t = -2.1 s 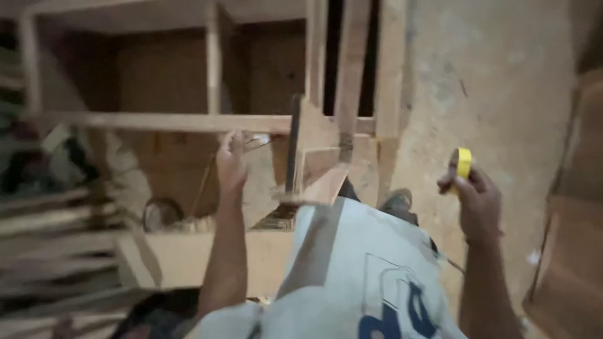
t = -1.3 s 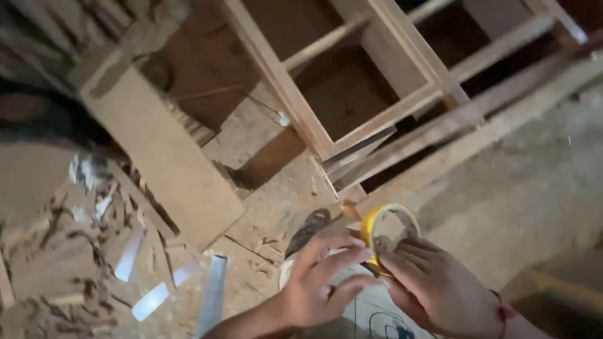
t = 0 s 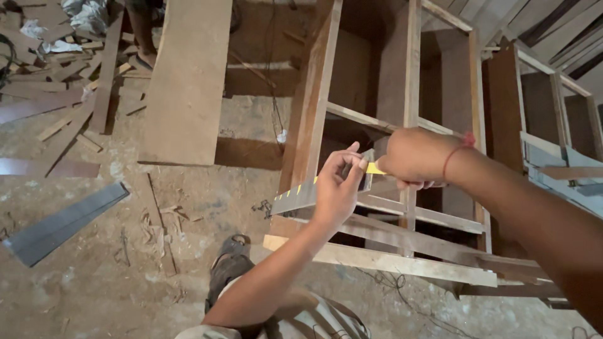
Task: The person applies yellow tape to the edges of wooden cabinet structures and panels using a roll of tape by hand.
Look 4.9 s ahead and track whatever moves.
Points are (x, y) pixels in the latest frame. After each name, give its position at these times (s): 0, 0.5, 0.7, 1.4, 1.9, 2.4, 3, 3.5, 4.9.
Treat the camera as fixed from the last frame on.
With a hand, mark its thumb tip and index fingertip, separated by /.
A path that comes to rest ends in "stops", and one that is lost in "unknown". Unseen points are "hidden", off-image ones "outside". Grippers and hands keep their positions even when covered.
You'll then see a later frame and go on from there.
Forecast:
yellow tape roll: (396, 171) (420, 192) (400, 199) (380, 210) (390, 231) (339, 258) (325, 296) (313, 298) (287, 223)
left hand: (362, 162)/(360, 165) (381, 170)/(363, 146) (374, 166)/(362, 139) (377, 160)/(379, 133) (369, 246)/(371, 219) (324, 261)/(324, 252) (317, 290)/(318, 282) (306, 299)/(307, 291) (274, 207)/(275, 207)
right hand: (379, 164)/(409, 187) (380, 173)/(411, 192) (377, 170)/(401, 197) (387, 212)/(375, 211) (381, 261)/(382, 237) (335, 279)/(328, 262) (326, 308)/(318, 296) (312, 315)/(307, 303) (276, 218)/(283, 217)

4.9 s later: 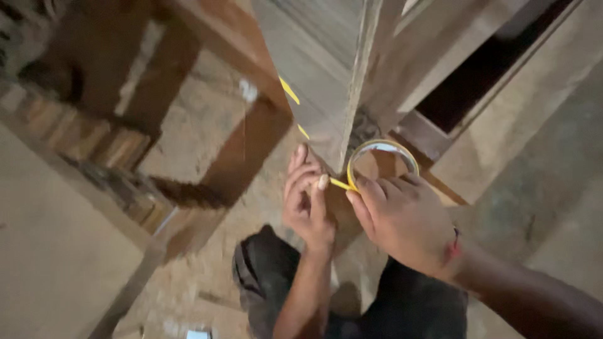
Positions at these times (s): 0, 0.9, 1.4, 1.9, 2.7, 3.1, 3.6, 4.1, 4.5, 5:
yellow tape roll: (382, 169) (388, 155) (375, 158) (377, 161) (380, 182) (382, 208) (393, 185) (382, 197) (391, 174) (392, 152)
left hand: (321, 176)/(322, 174) (344, 166)/(302, 129) (342, 155)/(297, 126) (343, 157)/(300, 127) (358, 165)/(311, 129) (353, 156)/(304, 125) (301, 179)/(288, 145) (351, 210)/(350, 198) (333, 178)/(334, 175) (333, 157)/(294, 124)
right hand: (350, 193)/(359, 171) (357, 172)/(367, 167) (349, 166)/(362, 172) (355, 174)/(363, 174) (362, 163)/(369, 165) (392, 199)/(378, 208) (376, 215)/(379, 196) (361, 235)/(364, 219) (353, 195)/(375, 188) (366, 180)/(376, 166)

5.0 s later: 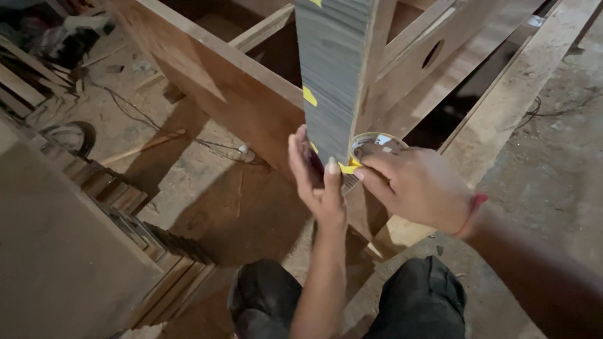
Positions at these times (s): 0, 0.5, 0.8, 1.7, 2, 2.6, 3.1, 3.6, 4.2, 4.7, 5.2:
yellow tape roll: (379, 153) (380, 150) (396, 143) (408, 148) (406, 121) (426, 112) (444, 104) (451, 97) (429, 67) (406, 113) (491, 68)
left hand: (331, 162)/(299, 136) (363, 149)/(318, 121) (368, 150)/(319, 123) (352, 165)/(352, 162) (347, 122)/(347, 122) (372, 123)/(313, 83) (368, 131)/(303, 86) (362, 123)/(362, 116) (351, 66)/(299, 29) (398, 73)/(311, 19) (427, 112)/(430, 59)
right hand: (360, 176)/(367, 169) (373, 154)/(379, 154) (398, 156)/(393, 150) (373, 185)/(392, 176) (374, 144)/(386, 136) (384, 135)/(387, 133) (429, 148)/(424, 121) (408, 136)/(416, 121) (406, 88)/(407, 77) (397, 91)/(400, 92) (460, 146)/(463, 74)

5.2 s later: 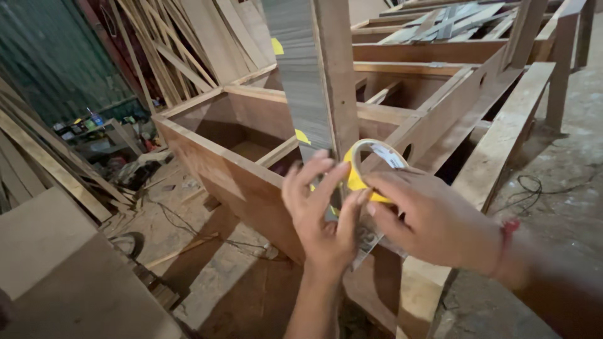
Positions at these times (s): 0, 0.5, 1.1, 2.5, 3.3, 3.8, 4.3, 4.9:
yellow tape roll: (377, 170) (377, 129) (368, 113) (373, 74) (405, 124) (419, 147) outside (392, 135)
left hand: (357, 194)/(344, 170) (323, 142)/(322, 139) (319, 117)/(273, 103) (337, 107)/(330, 100) (334, 23)/(299, 28) (377, 6)/outside (363, 57)/(310, 51) (277, 6)/(244, 31)
right hand: (374, 210)/(366, 174) (352, 150)/(373, 146) (351, 121)/(358, 117) (362, 119)/(356, 91) (384, 29)/(386, 35) (410, 124)/(411, 142) outside (416, 152)/(411, 179)

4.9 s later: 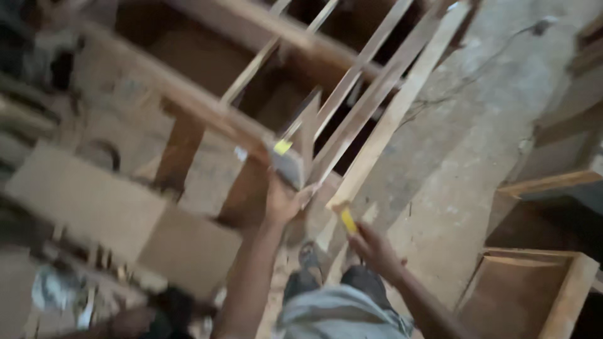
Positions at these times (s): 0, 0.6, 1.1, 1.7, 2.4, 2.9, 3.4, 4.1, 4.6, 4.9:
yellow tape roll: (346, 218) (324, 210) (330, 174) (319, 153) (313, 149) (387, 178) (524, 158) (564, 3) outside outside
left hand: (315, 185)/(288, 159) (321, 225)/(310, 204) (293, 188)/(294, 183) (293, 166)/(256, 144) (309, 165)/(269, 137) (292, 159)/(255, 154) (431, 103)/(409, 90) outside outside outside
right hand: (351, 236)/(349, 232) (321, 238)/(318, 228) (314, 197)/(320, 186) (317, 175)/(317, 168) (318, 169)/(317, 164) (392, 183)/(390, 187) (523, 156)/(516, 163) outside outside outside

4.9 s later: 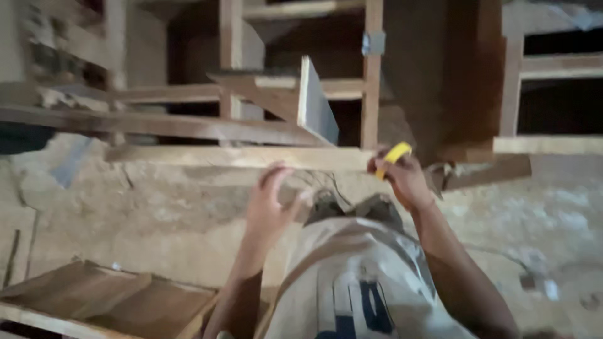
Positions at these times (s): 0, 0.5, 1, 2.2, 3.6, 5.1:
yellow tape roll: (393, 160) (387, 176) (371, 169) (380, 150) (359, 152) (303, 133)
U-shaped plywood frame with grey laminate sides: (170, 125) (170, 125) (184, 147) (166, 118) (243, 119) (243, 119)
left hand: (306, 192)/(290, 171) (249, 156)/(229, 139) (252, 123)/(221, 91) (265, 98)/(235, 69) (362, 143)/(357, 140) (332, 132)/(340, 111)
right hand: (380, 162)/(379, 152) (375, 172)/(373, 163) (350, 167)/(350, 157) (360, 158)/(360, 160) (361, 156)/(353, 158) (313, 130)/(311, 128)

